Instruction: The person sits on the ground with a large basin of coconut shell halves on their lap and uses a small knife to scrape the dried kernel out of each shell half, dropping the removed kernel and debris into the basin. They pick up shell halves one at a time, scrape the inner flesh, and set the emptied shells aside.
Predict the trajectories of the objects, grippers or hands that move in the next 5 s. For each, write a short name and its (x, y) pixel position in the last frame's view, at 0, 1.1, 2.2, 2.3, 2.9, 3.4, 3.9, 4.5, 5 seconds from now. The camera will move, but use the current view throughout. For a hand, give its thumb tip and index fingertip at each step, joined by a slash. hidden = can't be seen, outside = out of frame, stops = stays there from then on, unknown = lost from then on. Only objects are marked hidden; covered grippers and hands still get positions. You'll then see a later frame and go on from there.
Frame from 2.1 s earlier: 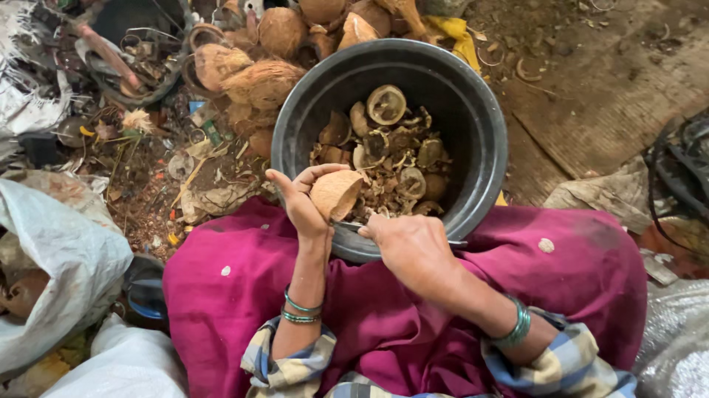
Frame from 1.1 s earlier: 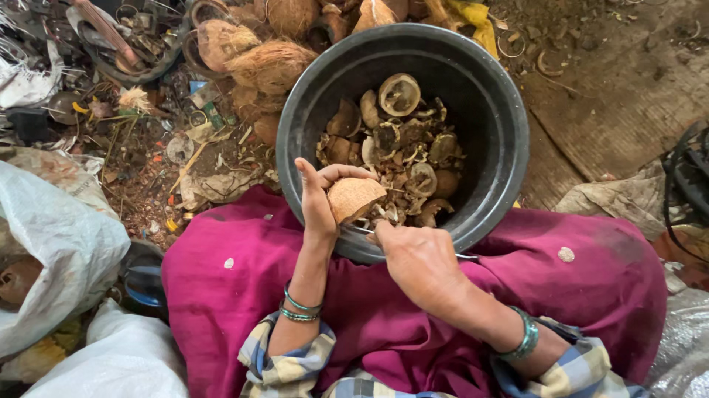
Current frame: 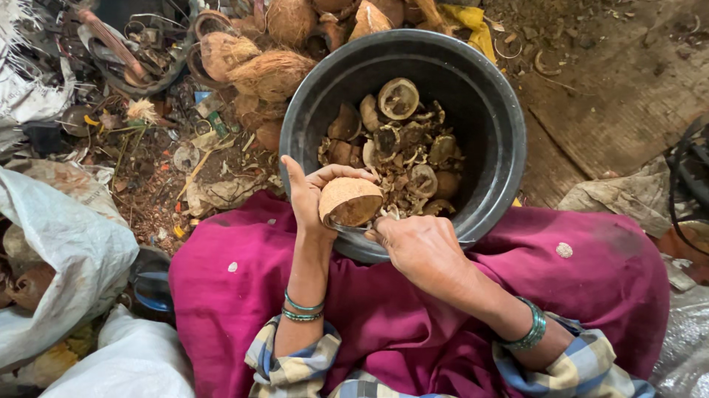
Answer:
coconut shell half: (350, 202) (345, 193) (345, 190) (347, 189) (357, 208) (352, 192) (349, 183) (360, 202) (369, 212)
small metal knife: (364, 231) (368, 217) (375, 210) (377, 207) (371, 236) (363, 224) (377, 207) (375, 231) (383, 240)
left hand: (281, 158)/(355, 174) (274, 159)/(346, 164) (276, 164)/(345, 160) (275, 159)/(344, 159) (291, 159)/(366, 182) (290, 158)/(354, 168) (292, 147)/(355, 150) (298, 152)/(368, 174) (309, 157)/(378, 187)
right hand: (376, 235)/(382, 236) (379, 222)/(390, 226) (390, 218)/(389, 218) (391, 216)/(392, 217) (392, 240)/(392, 243) (383, 234)/(383, 237) (391, 216)/(393, 216) (394, 233)/(395, 236) (406, 245)/(400, 243)

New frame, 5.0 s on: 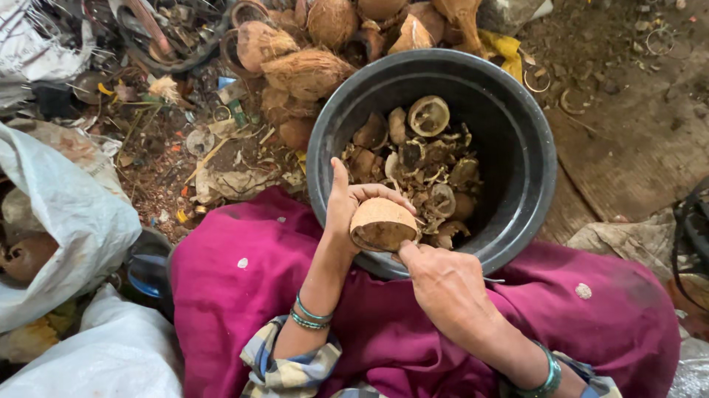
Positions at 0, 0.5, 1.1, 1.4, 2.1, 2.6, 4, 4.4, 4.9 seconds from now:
coconut shell half: (383, 224) (376, 212) (368, 208) (369, 213) (371, 211) (363, 195) (365, 194) (366, 197) (366, 211)
small metal knife: (397, 255) (383, 245) (402, 240) (394, 247) (378, 242) (378, 231) (383, 222) (393, 223) (390, 222)
left hand: (330, 161)/(397, 201) (320, 166)/(386, 188) (307, 160)/(376, 179) (311, 159)/(378, 183) (304, 161)/(378, 183) (290, 159)/(361, 167) (315, 148)/(365, 163) (323, 151)/(383, 164) (315, 161)/(378, 180)
right hand: (419, 263)/(413, 260) (404, 260)/(400, 258) (425, 250)/(422, 249) (415, 257)/(411, 258) (398, 256)/(397, 254) (398, 241)/(397, 241) (401, 230)/(400, 230) (398, 225)/(402, 222) (411, 234)/(406, 227)

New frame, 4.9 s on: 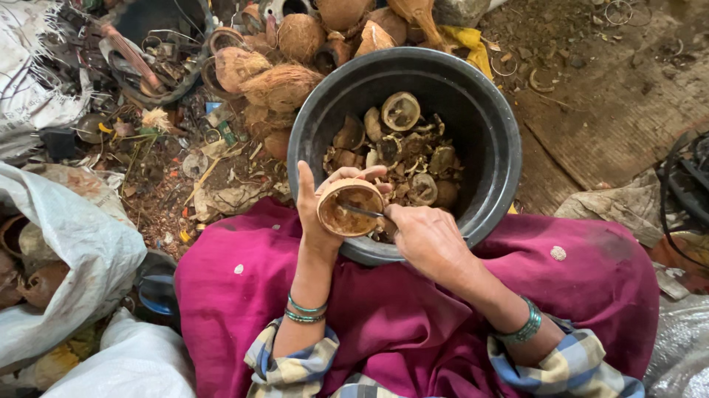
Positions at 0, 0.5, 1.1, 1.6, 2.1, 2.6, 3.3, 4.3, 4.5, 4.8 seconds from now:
coconut shell half: (350, 207) (350, 208) (343, 195) (339, 206) (349, 198) (353, 191) (351, 204) (340, 193) stops
small metal knife: (376, 216) (380, 241) (363, 222) (375, 233) (365, 225) (369, 215) (365, 232) (382, 197) (380, 190) (363, 225)
left hand: (297, 166)/(357, 175) (298, 168)/(354, 176) (286, 169)/(339, 166) (282, 169)/(340, 174) (326, 180)/(347, 173) (331, 171)/(345, 164) (301, 166)/(356, 176) (282, 155)/(342, 164) stops
right hand: (397, 224)/(392, 218) (407, 248)/(397, 240) (381, 230)/(380, 231) (400, 242)/(388, 242) (385, 236)/(379, 235) (370, 216)/(371, 230) (386, 239)/(380, 230) (403, 208)/(395, 202) (397, 217)/(389, 198) (385, 236)/(379, 227)

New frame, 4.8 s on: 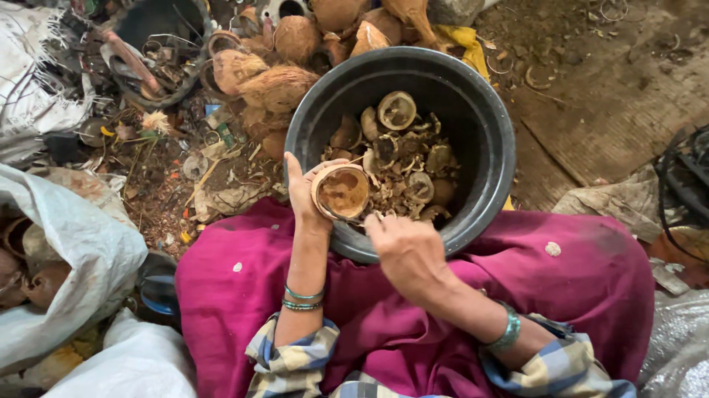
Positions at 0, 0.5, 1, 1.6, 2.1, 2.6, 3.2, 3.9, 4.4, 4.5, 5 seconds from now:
coconut shell half: (340, 191) (339, 192) (358, 188) (354, 193) (319, 170) (355, 183) (346, 208) (352, 195) (355, 192) (353, 191) (357, 218)
small metal knife: (360, 223) (357, 211) (374, 209) (384, 191) (371, 187) (392, 176) (384, 221) (372, 221) (389, 202) (383, 215) (382, 212)
left hand: (284, 155)/(343, 163) (277, 171)/(333, 165) (349, 165)/(350, 165) (328, 175)/(362, 161) (279, 167)/(315, 142) (314, 166)/(340, 152) (307, 169)/(347, 172) (318, 168)/(349, 166) (320, 163)/(347, 159) (311, 164)/(342, 158) (305, 174)/(361, 182)
right hand: (382, 234)/(376, 225) (373, 220)/(375, 223) (383, 212)/(391, 219) (396, 211)/(388, 199) (388, 199)/(383, 196) (382, 200)/(387, 177) (416, 234)/(393, 215) (391, 237)/(382, 226) (411, 213)/(398, 203) (411, 222)/(393, 212) (394, 260)/(386, 240)

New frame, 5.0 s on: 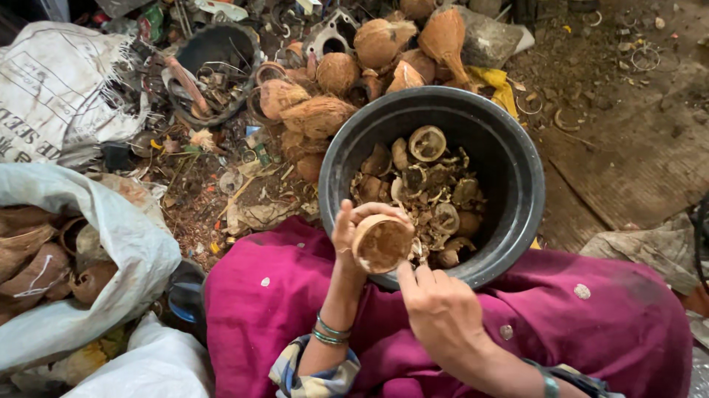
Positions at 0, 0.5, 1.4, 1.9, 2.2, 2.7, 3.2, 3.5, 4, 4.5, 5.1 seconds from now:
coconut shell half: (382, 243) (388, 225) (373, 223) (376, 237) (375, 231) (370, 223) (372, 225) (376, 229) (377, 229) (373, 236) (364, 247)
small metal knife: (406, 240) (406, 236) (388, 242) (400, 262) (389, 250) (413, 230) (428, 239) (416, 242) (423, 239) (427, 245) (397, 279)
left hand: (336, 197)/(389, 209) (374, 198)/(388, 194) (326, 194)/(368, 190) (331, 193)/(381, 203) (332, 194)/(379, 199) (323, 190)/(369, 191) (324, 197)/(371, 192) (335, 203)/(380, 200) (336, 201)/(380, 198) (312, 207)/(375, 207) (305, 207)/(366, 217)
right hand: (417, 288)/(409, 267) (421, 246)/(411, 243) (405, 253)/(400, 247) (421, 274)/(411, 265) (408, 267)/(402, 260) (420, 237)/(430, 241) (436, 247)/(448, 251) (428, 248)/(430, 251) (428, 244)/(444, 249) (436, 251)/(447, 250) (414, 284)/(418, 278)

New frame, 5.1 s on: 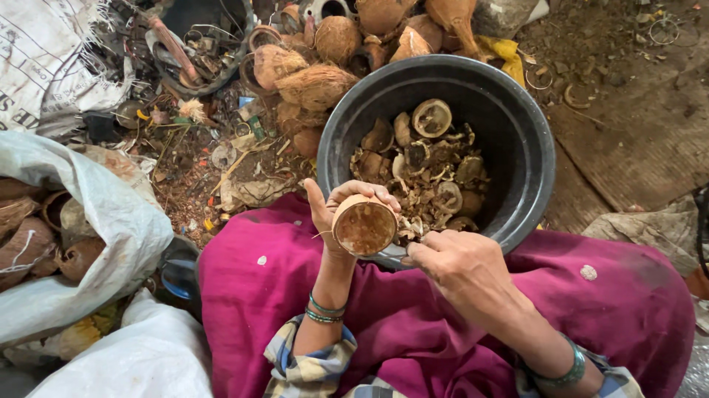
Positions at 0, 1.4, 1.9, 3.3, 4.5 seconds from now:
coconut shell half: (364, 226) (381, 226) (371, 227) (375, 225) (376, 214)
small metal knife: (399, 259) (400, 246) (400, 256) (399, 256) (398, 238)
left hand: (302, 183)/(367, 194) (338, 170)/(396, 189) (337, 174)/(378, 198) (344, 180)/(386, 195) (336, 169)/(384, 179)
right hand: (416, 264)/(420, 257) (409, 252)/(414, 246) (415, 263)/(419, 262) (419, 260)/(417, 257) (422, 249)/(417, 245)

